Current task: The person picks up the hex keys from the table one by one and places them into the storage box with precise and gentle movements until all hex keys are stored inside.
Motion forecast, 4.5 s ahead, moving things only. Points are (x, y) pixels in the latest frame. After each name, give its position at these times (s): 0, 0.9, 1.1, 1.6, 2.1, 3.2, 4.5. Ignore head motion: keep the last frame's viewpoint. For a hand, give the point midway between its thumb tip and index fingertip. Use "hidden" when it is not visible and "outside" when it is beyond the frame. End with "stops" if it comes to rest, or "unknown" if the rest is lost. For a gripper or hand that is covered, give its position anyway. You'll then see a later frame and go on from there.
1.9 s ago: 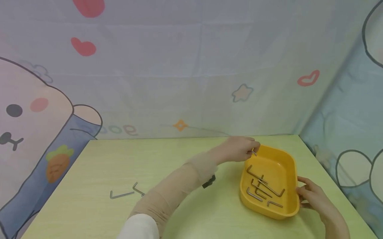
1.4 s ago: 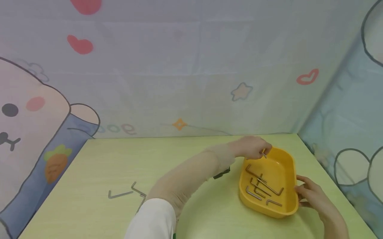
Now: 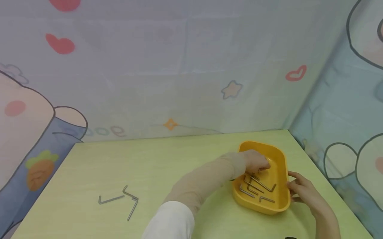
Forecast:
left hand: (254, 168) (252, 162) (251, 161) (242, 169) (224, 174) (186, 182) (147, 198)

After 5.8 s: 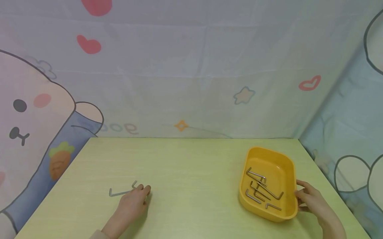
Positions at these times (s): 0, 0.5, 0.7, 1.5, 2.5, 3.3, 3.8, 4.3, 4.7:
left hand: (147, 195) (147, 194) (146, 195) (146, 195) (156, 192) (171, 183) (181, 173) (196, 166) (206, 164)

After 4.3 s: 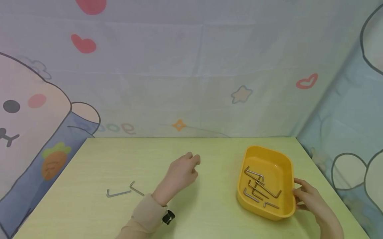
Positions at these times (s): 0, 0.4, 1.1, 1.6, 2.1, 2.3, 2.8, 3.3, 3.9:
left hand: (194, 165) (204, 164) (223, 163) (239, 162) (249, 163) (254, 165) (264, 168) (269, 176) (272, 182)

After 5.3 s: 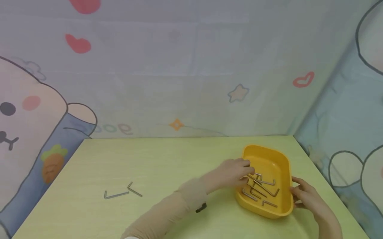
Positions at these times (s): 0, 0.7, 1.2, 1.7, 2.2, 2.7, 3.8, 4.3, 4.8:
left hand: (244, 173) (221, 179) (206, 183) (192, 187) (175, 187) (162, 188) (141, 188) stops

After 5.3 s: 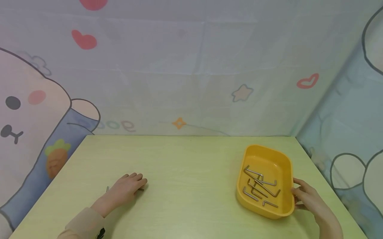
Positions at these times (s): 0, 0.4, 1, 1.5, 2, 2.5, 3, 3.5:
silver hex key: (141, 189) (145, 188) (157, 187) (169, 186) (183, 184) (197, 180) (218, 174) (234, 172)
left hand: (142, 183) (144, 182) (155, 182) (163, 181) (176, 180) (191, 176) (210, 170) (225, 168)

